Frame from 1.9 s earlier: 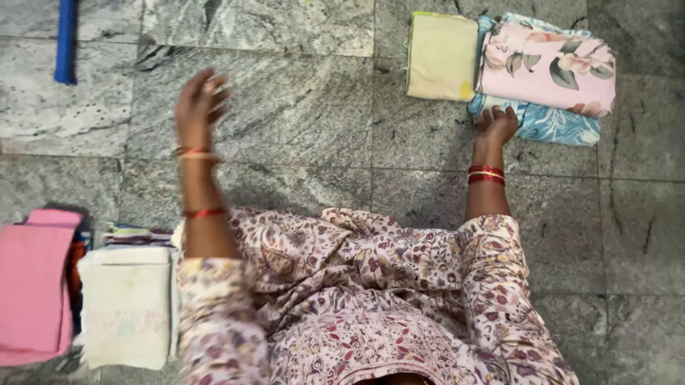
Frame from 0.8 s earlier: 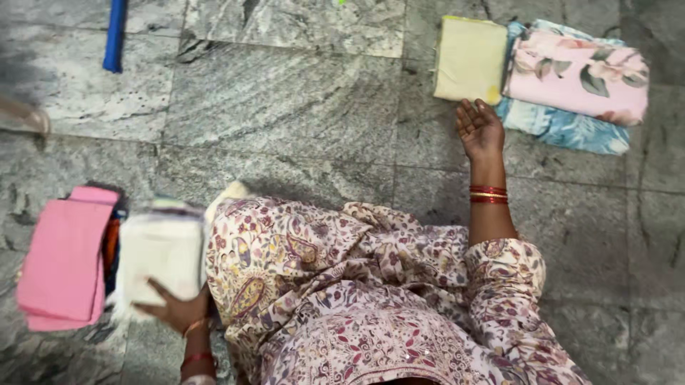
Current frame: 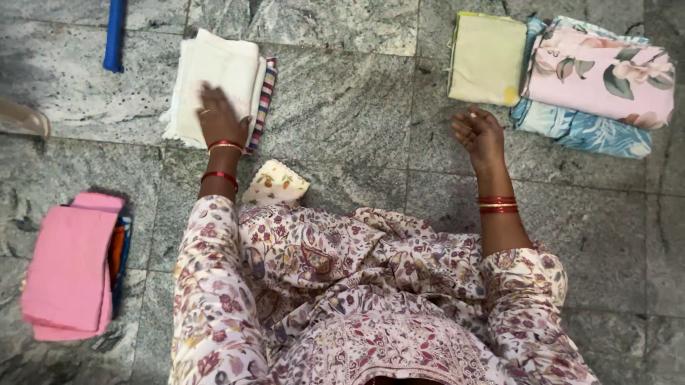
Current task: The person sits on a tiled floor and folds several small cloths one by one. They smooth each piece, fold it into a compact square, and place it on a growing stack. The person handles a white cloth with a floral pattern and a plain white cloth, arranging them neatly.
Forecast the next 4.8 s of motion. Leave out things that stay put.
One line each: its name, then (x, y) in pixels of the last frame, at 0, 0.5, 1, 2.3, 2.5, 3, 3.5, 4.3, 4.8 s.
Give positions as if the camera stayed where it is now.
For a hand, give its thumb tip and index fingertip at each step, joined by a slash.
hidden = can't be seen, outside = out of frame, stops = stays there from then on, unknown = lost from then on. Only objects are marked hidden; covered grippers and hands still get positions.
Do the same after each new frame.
cream cloth with faint floral print: (219, 88) (214, 72) (360, 113) (371, 109) (375, 119) (390, 118) (370, 112) (357, 126) (363, 121)
stack of white and striped cloths: (222, 94) (207, 98) stops
left hand: (250, 118)/(216, 81) (229, 74)/(219, 45) (377, 142)/(381, 122) (382, 141)/(388, 121) (390, 148)/(400, 129) (367, 166)/(384, 154) (357, 172)/(380, 165) (368, 141)/(374, 121) (356, 138)/(341, 107)
right hand: (475, 115)/(471, 108) (452, 119)/(449, 112) (424, 132)/(422, 127) (373, 153)/(390, 111) (411, 135)/(419, 116) (430, 127)/(440, 114) (372, 143)/(376, 120) (372, 152)/(371, 142) (375, 168)/(374, 134)

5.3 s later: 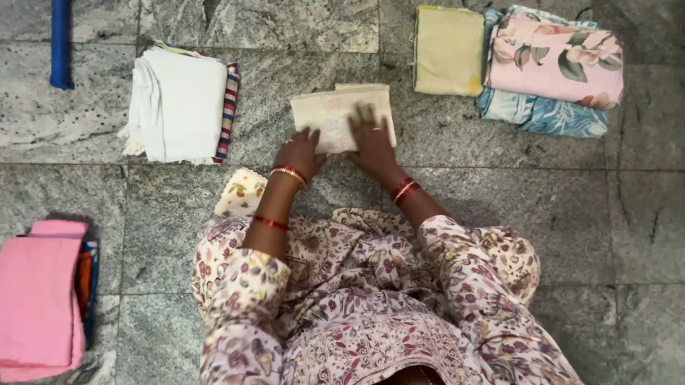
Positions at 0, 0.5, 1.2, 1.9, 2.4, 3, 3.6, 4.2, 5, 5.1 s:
cream cloth with faint floral print: (342, 119) (345, 103) (345, 94) (345, 99) (343, 97) (336, 55) (341, 97) stops
left hand: (331, 155)/(318, 130) (346, 118)/(341, 89) (344, 153)/(335, 115) (350, 162)/(332, 119) (349, 161)/(332, 119) (342, 141)/(297, 102) (354, 155)/(345, 112) (334, 139)/(338, 118) (330, 128)/(333, 119) (329, 130)/(335, 116)
right hand: (347, 155)/(353, 116) (347, 118)/(345, 86) (344, 105)/(358, 74) (333, 112)/(350, 80) (342, 138)/(345, 98) (361, 93)/(365, 62) (358, 112)/(358, 106) (324, 130)/(327, 102) (338, 119)/(332, 90) (337, 113)/(335, 82)

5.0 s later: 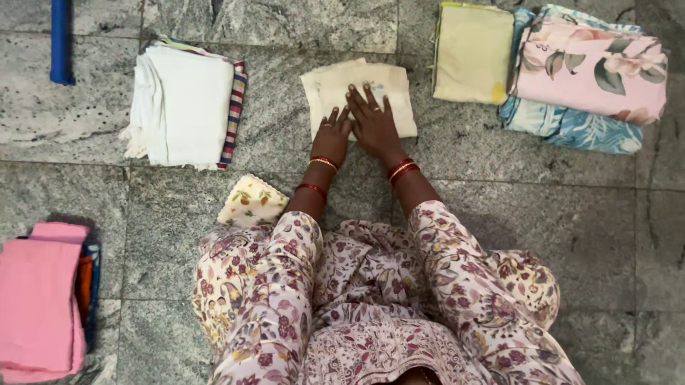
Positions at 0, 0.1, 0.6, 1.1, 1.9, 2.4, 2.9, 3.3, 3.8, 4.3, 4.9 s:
cream cloth with faint floral print: (359, 102) (359, 99) (357, 99) (359, 100) (360, 96) (360, 97) (363, 99) (368, 100) (379, 114) (386, 109) (383, 104)
left hand: (344, 132)/(347, 123) (343, 134)/(349, 120) (359, 129)/(351, 113) (346, 109)/(333, 82) (360, 123)/(351, 91) (360, 124)/(351, 93) (356, 131)/(352, 98) (369, 137)/(365, 122) (356, 150)/(353, 124) (355, 149)/(350, 127) (353, 143)/(343, 121)
right hand: (354, 124)/(349, 94) (353, 118)/(352, 87) (361, 119)/(374, 89) (364, 120)/(374, 91) (357, 102)/(353, 74) (361, 99)/(389, 73) (365, 143)/(362, 107) (365, 128)/(359, 104) (385, 142)/(372, 118) (356, 145)/(370, 105) (374, 128)/(372, 97)

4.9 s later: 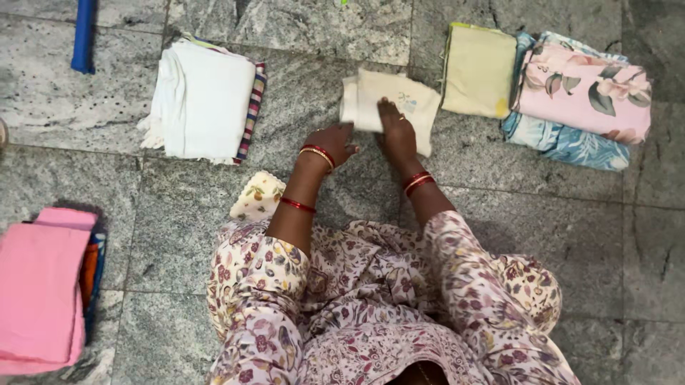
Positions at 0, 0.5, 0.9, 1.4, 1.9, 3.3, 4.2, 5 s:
cream cloth with faint floral print: (390, 109) (387, 108) (386, 111) (385, 116) (383, 117) (375, 113) (384, 116) (388, 129)
left hand: (358, 147)/(349, 125) (354, 142)/(344, 120) (355, 141)/(346, 124) (350, 134)/(345, 119) (345, 140)/(352, 132) (358, 143)/(361, 141) (359, 156)/(356, 140) (356, 158)/(351, 141)
right hand: (378, 133)/(379, 102) (398, 111)/(397, 104) (383, 111)/(403, 87) (372, 138)/(384, 108) (352, 139)/(378, 109) (374, 131)/(373, 103) (370, 138)/(369, 106) (359, 125)/(382, 90)

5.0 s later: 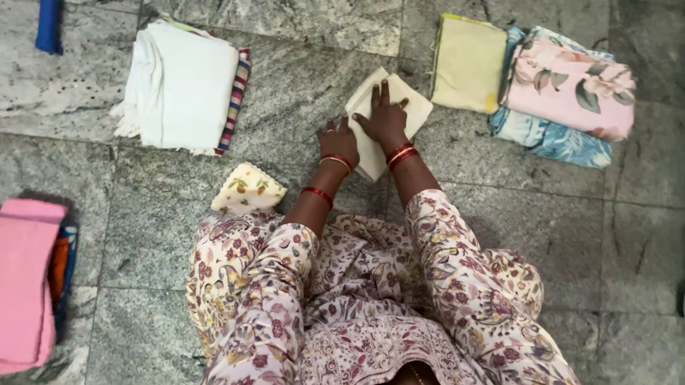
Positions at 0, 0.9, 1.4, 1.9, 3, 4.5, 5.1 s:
cream cloth with faint floral print: (383, 122) (379, 121) (378, 121) (374, 119) (366, 116) (374, 121) (372, 120)
left hand: (351, 151)/(346, 134) (375, 165)/(358, 120) (366, 161)/(354, 116) (362, 137)/(362, 110) (356, 141)/(343, 111) (324, 111)/(333, 112) (325, 110)/(328, 110)
right hand: (353, 117)/(377, 82) (366, 120)/(379, 89) (370, 128)/(380, 99) (375, 133)/(376, 109) (364, 115)/(370, 87) (373, 154)/(377, 124) (365, 154)/(368, 122)

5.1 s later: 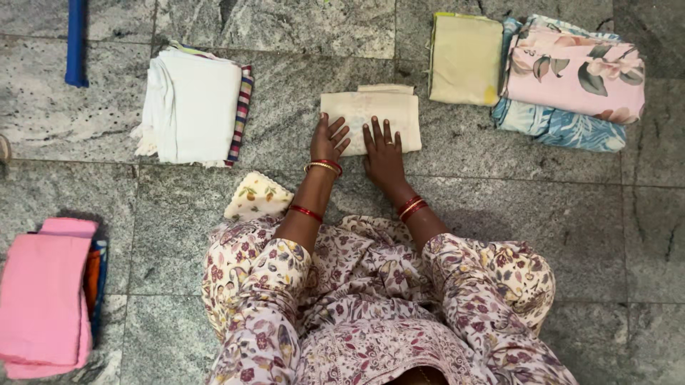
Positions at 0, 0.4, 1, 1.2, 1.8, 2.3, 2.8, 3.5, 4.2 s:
cream cloth with faint floral print: (370, 121) (369, 117) (390, 87) (377, 93) (375, 104) (375, 100) (371, 106) (368, 100) (338, 119)
left hand: (322, 115)/(327, 114) (316, 116)/(322, 114) (317, 111)/(321, 107) (335, 114)/(324, 108) (332, 112)/(317, 103) (357, 126)/(344, 110) (351, 127)/(343, 109) (348, 122)/(343, 104) (319, 121)/(332, 109)
right hand: (365, 155)/(365, 124) (374, 141)/(363, 119) (401, 104)/(409, 88) (394, 110)/(394, 93) (388, 116)/(384, 104) (422, 101)/(421, 95) (364, 123)/(364, 108) (400, 108)/(394, 92) (328, 158)/(314, 128)

